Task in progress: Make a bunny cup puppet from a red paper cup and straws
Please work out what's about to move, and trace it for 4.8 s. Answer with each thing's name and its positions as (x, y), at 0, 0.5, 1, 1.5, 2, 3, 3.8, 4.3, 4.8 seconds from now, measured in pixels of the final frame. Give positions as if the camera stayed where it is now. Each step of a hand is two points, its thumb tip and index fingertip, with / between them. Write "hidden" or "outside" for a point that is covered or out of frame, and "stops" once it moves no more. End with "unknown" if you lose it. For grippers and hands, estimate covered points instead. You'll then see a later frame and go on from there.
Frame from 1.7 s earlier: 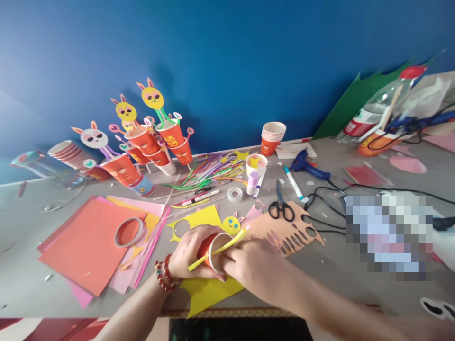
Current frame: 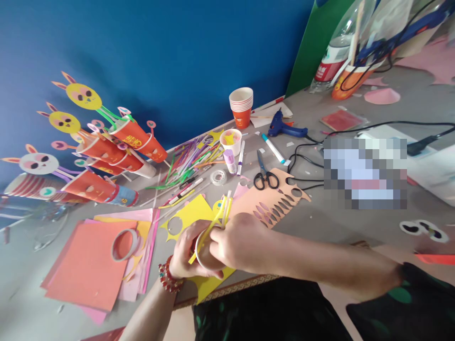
red paper cup: (206, 249) (207, 250) (199, 242) (203, 250) (201, 247) (201, 244) (194, 238) (191, 234) (187, 237)
yellow straw bundle: (221, 214) (221, 213) (208, 205) (207, 223) (202, 219) (201, 212) (187, 206) (178, 202) (172, 202)
left hand: (223, 283)/(212, 225) (222, 283)/(210, 226) (210, 278)/(191, 217) (203, 294)/(200, 224) (200, 292)/(202, 220) (166, 237)/(189, 211) (178, 242)/(189, 211) (173, 236)/(183, 209) (166, 241)/(184, 207)

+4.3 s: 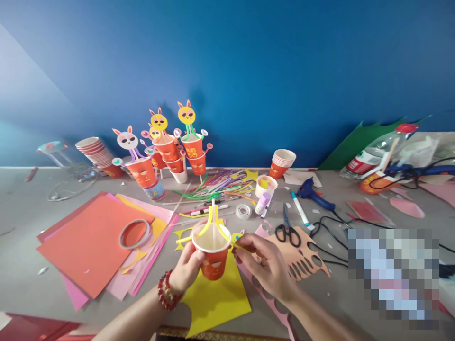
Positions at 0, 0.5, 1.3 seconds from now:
red paper cup: (213, 252) (212, 253) (235, 279)
yellow straw bundle: (213, 217) (212, 214) (244, 245)
left hand: (199, 246)/(209, 225) (197, 247)/(214, 224) (237, 293)/(246, 252)
right hand: (239, 249)/(238, 255) (238, 254)/(238, 258) (243, 244)/(248, 255)

